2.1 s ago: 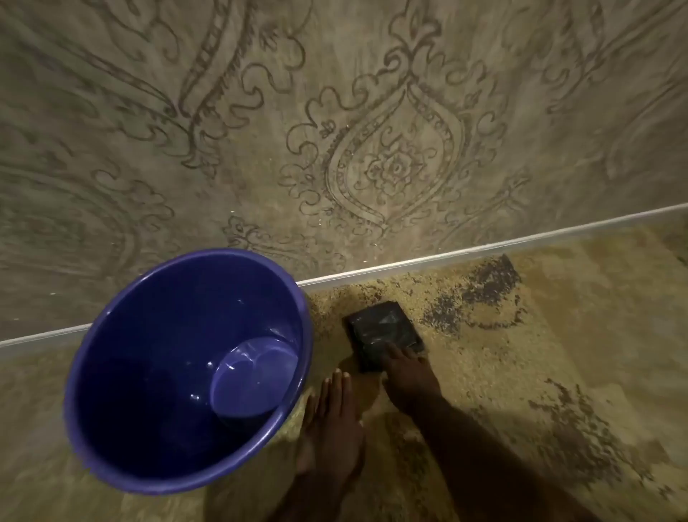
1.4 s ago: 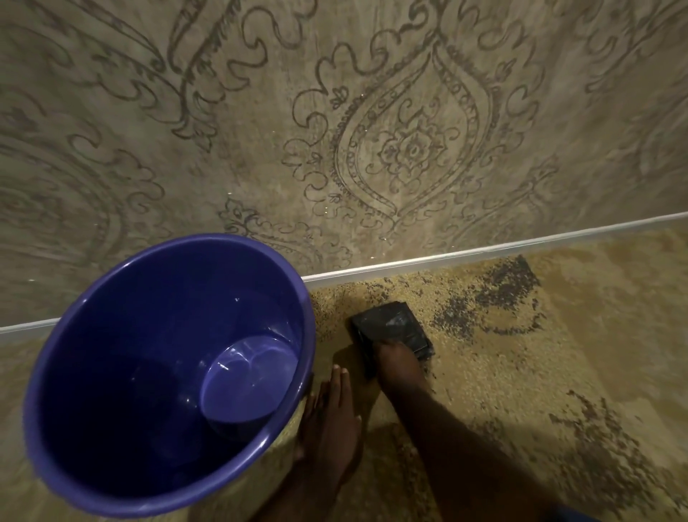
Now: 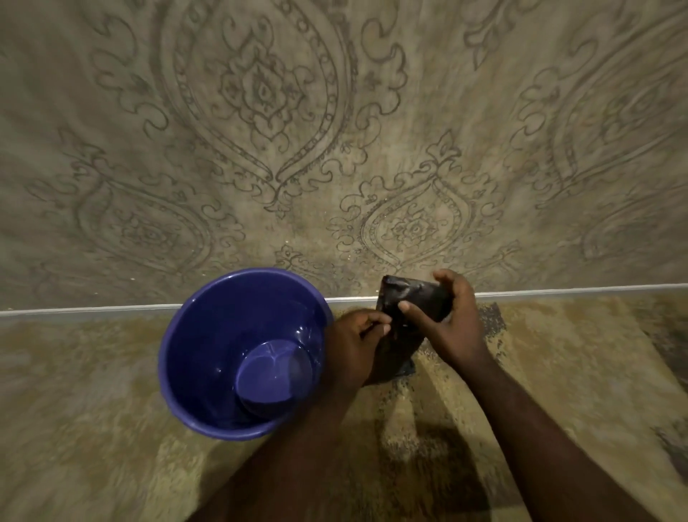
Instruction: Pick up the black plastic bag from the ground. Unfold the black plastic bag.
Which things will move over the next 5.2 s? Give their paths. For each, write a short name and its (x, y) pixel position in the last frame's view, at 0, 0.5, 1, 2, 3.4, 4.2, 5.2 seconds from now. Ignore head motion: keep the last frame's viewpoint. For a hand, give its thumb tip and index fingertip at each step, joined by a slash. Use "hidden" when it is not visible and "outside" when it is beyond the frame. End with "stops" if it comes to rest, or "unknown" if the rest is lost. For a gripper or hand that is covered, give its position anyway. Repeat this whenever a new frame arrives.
black plastic bag: (409, 317) (366, 278) (303, 198) hidden hidden hidden hidden
left hand: (383, 322)/(388, 315) (298, 216)/(271, 190) (187, 56)/(135, 42) unknown
right hand: (401, 304)/(433, 273) (399, 232)/(384, 236) (394, 85)/(405, 137) unknown

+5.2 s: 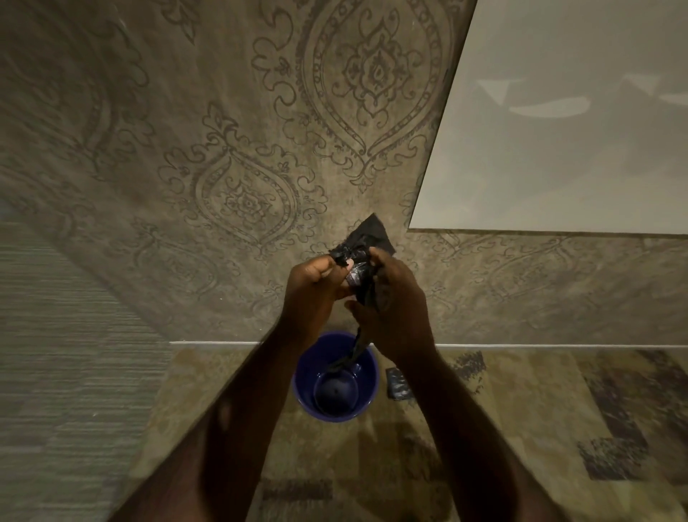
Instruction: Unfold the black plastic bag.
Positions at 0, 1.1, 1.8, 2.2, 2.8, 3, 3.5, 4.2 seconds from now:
black plastic bag: (362, 274) (365, 321) (349, 300) (359, 272) (361, 287) (361, 303) (359, 341) (355, 298)
left hand: (343, 266)/(349, 279) (315, 242)/(319, 234) (292, 239)/(304, 234) (340, 269)/(359, 274) (338, 275)/(350, 295) (343, 269)/(357, 285) (378, 303)/(370, 262) (311, 263)/(311, 259)
right hand: (347, 300)/(366, 255) (409, 265)/(404, 283) (384, 317)/(404, 317) (395, 253)/(382, 248) (422, 245)/(404, 274) (353, 291)/(360, 296) (367, 275)/(367, 283) (407, 270)/(398, 286)

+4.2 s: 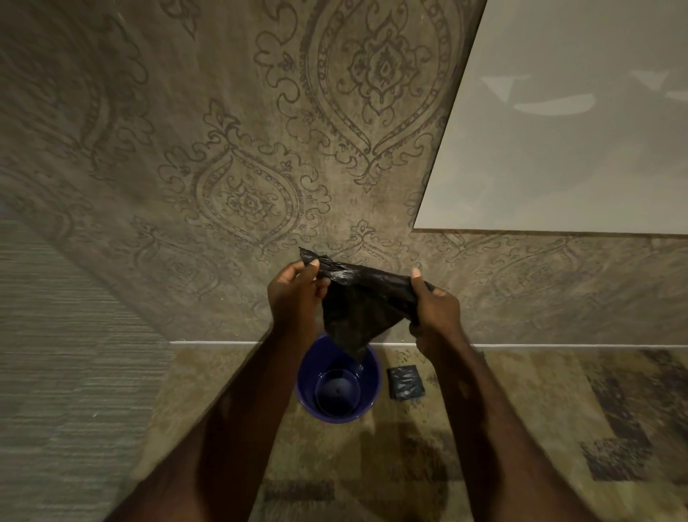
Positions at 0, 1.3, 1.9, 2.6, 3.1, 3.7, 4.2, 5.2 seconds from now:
black plastic bag: (360, 301) (357, 325) (371, 308) (375, 338) (370, 337) (359, 323) (378, 293) (346, 318)
left hand: (316, 265)/(315, 261) (358, 277)/(325, 257) (299, 278)/(311, 277) (341, 319)/(325, 256) (361, 285)/(353, 288) (342, 258)/(341, 274) (343, 252)/(346, 262) (328, 304)/(278, 278)
right hand: (414, 272)/(405, 288) (363, 288)/(356, 292) (426, 294)/(423, 294) (405, 277)/(404, 286) (401, 288)/(397, 285) (430, 295)/(422, 280) (358, 312)/(377, 291) (380, 282)/(375, 282)

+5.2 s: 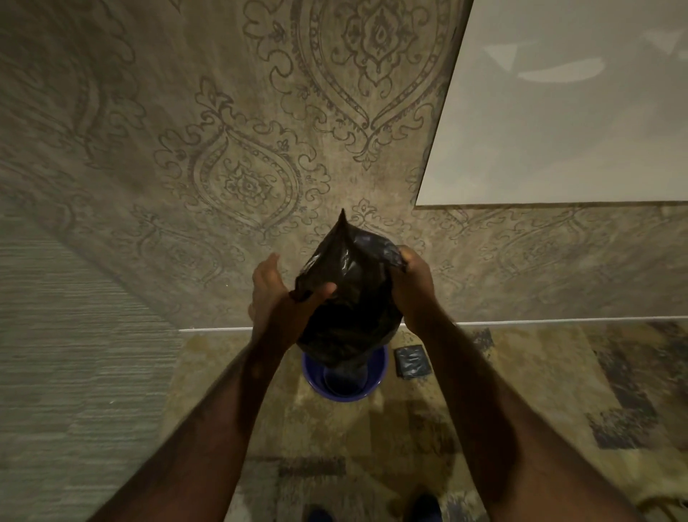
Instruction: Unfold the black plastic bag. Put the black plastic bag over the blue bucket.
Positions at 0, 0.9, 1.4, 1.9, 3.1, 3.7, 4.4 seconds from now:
black plastic bag: (349, 296) (360, 327) (355, 328) (359, 340) (336, 337) (333, 373) (348, 380)
left hand: (331, 283)/(280, 259) (288, 316)/(295, 317) (290, 297)/(300, 295) (346, 318)/(315, 273) (271, 326)/(271, 325) (277, 342)/(283, 349) (308, 361)/(304, 362)
right hand: (383, 259)/(378, 259) (416, 332)/(414, 333) (423, 303)/(413, 295) (372, 288)/(364, 298) (393, 362)/(390, 356) (380, 360)/(380, 347) (394, 342)/(390, 362)

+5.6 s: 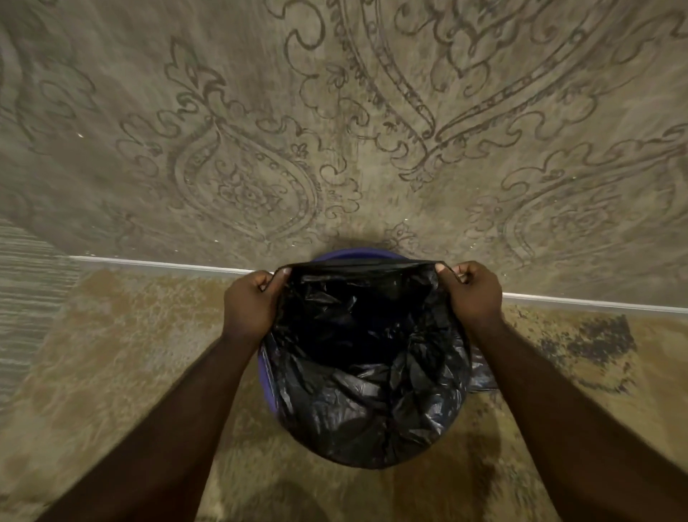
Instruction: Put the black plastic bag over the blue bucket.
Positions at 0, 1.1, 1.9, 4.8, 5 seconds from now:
left hand: (285, 268)/(271, 300) (302, 280)/(308, 293) (295, 288)/(302, 306) (231, 379)/(233, 382) (368, 370)/(377, 345)
right hand: (438, 264)/(448, 281) (411, 269)/(411, 292) (429, 294)/(423, 309) (428, 401)/(427, 389) (479, 397)/(458, 414)

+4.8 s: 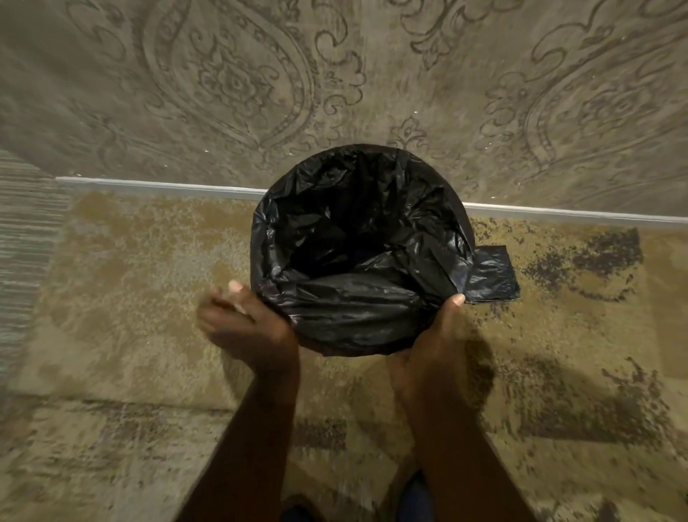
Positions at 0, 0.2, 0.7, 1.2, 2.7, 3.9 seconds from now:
left hand: (233, 278)/(236, 283) (373, 268)/(382, 245) (396, 284)/(398, 299) (423, 261)/(405, 219) (352, 241)/(351, 210) (339, 249)/(352, 227)
right hand: (432, 298)/(432, 289) (487, 287)/(463, 308) (427, 301)/(431, 291) (425, 299)/(431, 293) (356, 276)/(363, 266) (356, 272)/(355, 248)

